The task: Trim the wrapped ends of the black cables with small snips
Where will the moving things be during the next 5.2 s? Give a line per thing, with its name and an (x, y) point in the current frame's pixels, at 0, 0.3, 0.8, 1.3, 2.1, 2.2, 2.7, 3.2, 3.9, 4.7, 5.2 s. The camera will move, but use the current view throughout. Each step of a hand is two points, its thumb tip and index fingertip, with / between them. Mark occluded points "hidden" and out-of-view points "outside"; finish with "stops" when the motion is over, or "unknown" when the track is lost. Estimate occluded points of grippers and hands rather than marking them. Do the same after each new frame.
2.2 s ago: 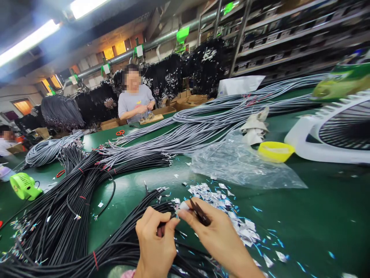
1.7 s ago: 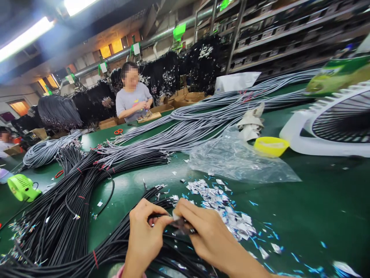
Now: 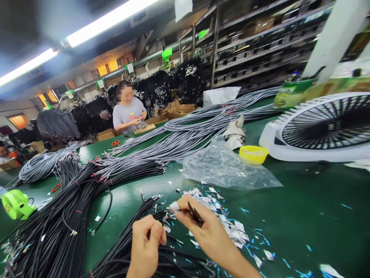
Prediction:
small dark snips: (195, 215) (198, 214) (193, 240) (196, 228) (194, 217) (194, 216) (193, 216) (195, 260) (188, 220) (184, 221) (188, 220)
black cable with wrapped end: (156, 226) (158, 224) (157, 224) (157, 225) (161, 228) (161, 228) (160, 229) (161, 231) (159, 227) (153, 212) (135, 207)
left hand: (158, 219)/(163, 246) (163, 219)/(170, 229) (161, 221)/(166, 232) (161, 221)/(166, 226) (166, 225)/(169, 237) (166, 224)/(169, 237) (166, 224)/(169, 237) (168, 225)/(172, 237) (164, 223)/(167, 231) (153, 212)/(160, 215) (134, 210)/(138, 215)
right hand: (173, 205)/(173, 214) (175, 205)/(174, 215) (183, 219)/(170, 223) (174, 214)/(173, 222) (166, 215)/(173, 219) (167, 217)/(172, 219) (169, 213)/(171, 221) (173, 229)/(174, 243) (166, 217)/(172, 228) (170, 213)/(177, 231) (182, 252)/(183, 267)

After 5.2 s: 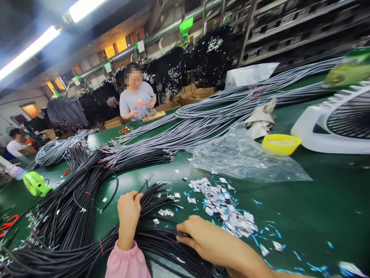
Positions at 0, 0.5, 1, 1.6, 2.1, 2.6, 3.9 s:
small dark snips: (192, 206) (197, 205) (199, 209) (194, 205) (195, 212) hidden (199, 211)
black cable with wrapped end: (177, 232) (166, 198) (168, 201) (161, 201) (163, 200) (165, 202) (170, 207)
left hand: (138, 194)/(142, 198) (168, 198)/(173, 193) (170, 204)/(177, 206) (165, 197)/(170, 209) (165, 199)/(172, 210) (167, 201)/(173, 212) (170, 203)/(175, 227)
right hand: (183, 233)/(183, 246) (177, 191)/(179, 208) (177, 197)/(181, 211) (177, 198)/(172, 193) (177, 200)/(169, 201) (180, 201)/(172, 200) (180, 201)/(178, 213)

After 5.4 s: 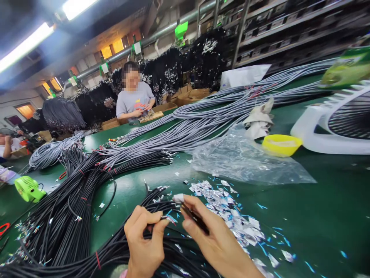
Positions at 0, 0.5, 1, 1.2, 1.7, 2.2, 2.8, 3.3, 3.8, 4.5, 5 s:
small dark snips: (195, 218) (201, 229) (202, 231) (202, 231) (203, 231) (202, 230) (203, 230) (203, 229) (205, 228) (207, 223) (193, 212)
black cable with wrapped end: (162, 218) (162, 218) (163, 218) (163, 218) (163, 218) (163, 218) (163, 216) (163, 216) (163, 216) (164, 215) (169, 218)
left hand: (161, 217)/(165, 222) (160, 218)/(164, 222) (161, 218)/(166, 221) (161, 217)/(166, 221) (162, 217)/(165, 220) (161, 218)/(166, 221) (159, 216)/(165, 218) (160, 217)/(165, 218) (161, 215)/(163, 217) (162, 210)/(167, 236) (169, 215)/(173, 221)
right hand: (176, 214)/(171, 206) (177, 215)/(164, 214) (177, 216)/(164, 218) (177, 215)/(163, 216) (178, 216)/(166, 218) (177, 215)/(165, 215) (176, 214)/(165, 216) (177, 214)/(164, 212) (179, 211)/(166, 210) (181, 211)/(174, 213) (176, 217)/(178, 217)

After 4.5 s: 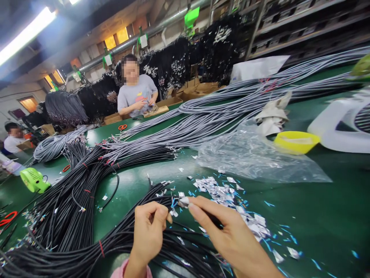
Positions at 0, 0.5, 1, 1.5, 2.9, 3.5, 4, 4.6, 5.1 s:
small dark snips: (212, 218) (197, 206) (253, 194) (211, 207) (242, 198) (198, 207) (219, 200) (210, 223) (211, 208)
black cable with wrapped end: (167, 208) (173, 211) (165, 210) (173, 212) (170, 211) (173, 211) (169, 197) (174, 204) (169, 207)
left hand: (166, 203)/(169, 228) (172, 208)/(176, 214) (166, 203)/(170, 224) (173, 206)/(179, 226) (174, 203)/(177, 225) (176, 203)/(178, 222) (174, 191)/(177, 201) (174, 204)/(180, 211) (169, 205)/(171, 210)
right hand: (185, 205)/(177, 207) (180, 211)/(182, 211) (215, 183)/(218, 191) (201, 189)/(205, 204) (212, 182)/(217, 196) (180, 202)/(186, 215) (196, 188)/(194, 196) (200, 207)/(184, 206) (187, 200)/(182, 208)

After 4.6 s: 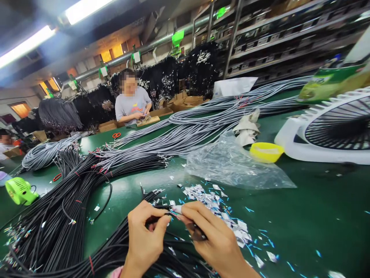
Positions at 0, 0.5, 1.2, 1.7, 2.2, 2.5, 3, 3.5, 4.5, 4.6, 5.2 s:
small dark snips: (198, 231) (198, 216) (192, 224) (193, 230) (195, 234) (196, 232) (198, 230) (197, 231) (203, 216) (202, 214) (197, 211)
black cable with wrapped end: (165, 213) (160, 216) (162, 219) (158, 220) (160, 220) (160, 219) (161, 217) (160, 215) (166, 219) stops
left hand: (165, 213)/(170, 220) (160, 214)/(162, 219) (157, 213)/(165, 223) (151, 216)/(159, 225) (153, 217)/(163, 225) (153, 217)/(163, 225) (156, 216)/(164, 221) (160, 208)/(164, 235) (167, 215)/(173, 223) stops
right hand: (189, 215)/(174, 215) (176, 208)/(173, 217) (170, 219)/(176, 236) (174, 223)/(163, 210) (175, 220)/(162, 212) (176, 219)/(162, 213) (174, 217)/(163, 212) (173, 217)/(162, 215) (172, 213)/(181, 221) (172, 211)/(182, 221) (176, 213)/(180, 218)

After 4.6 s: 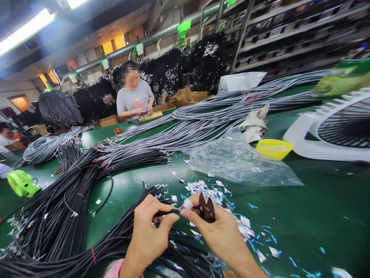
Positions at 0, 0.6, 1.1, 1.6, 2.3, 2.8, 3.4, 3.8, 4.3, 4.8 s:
small dark snips: (206, 209) (201, 206) (202, 210) (212, 211) (202, 216) (210, 207) (214, 212) (211, 210) (204, 231) (207, 221)
black cable with wrapped end: (168, 212) (169, 213) (170, 210) (167, 208) (175, 210) (171, 210) (171, 212) (171, 211) (167, 208) (168, 208)
left hand: (171, 211)/(176, 215) (170, 210)/(177, 216) (170, 209)/(177, 222) (166, 205)/(174, 222) (169, 208)/(180, 215) (169, 209)/(182, 224) (171, 207)/(182, 226) (170, 208)/(182, 226) (171, 203)/(172, 225) (173, 204)/(173, 217)
right hand: (176, 205)/(185, 215) (180, 207)/(183, 212) (181, 207)/(188, 219) (184, 200)/(184, 207) (192, 203)/(191, 213) (182, 202)/(176, 203) (183, 206)/(178, 198) (182, 206)/(175, 196) (184, 215)/(170, 209) (182, 204)/(183, 219)

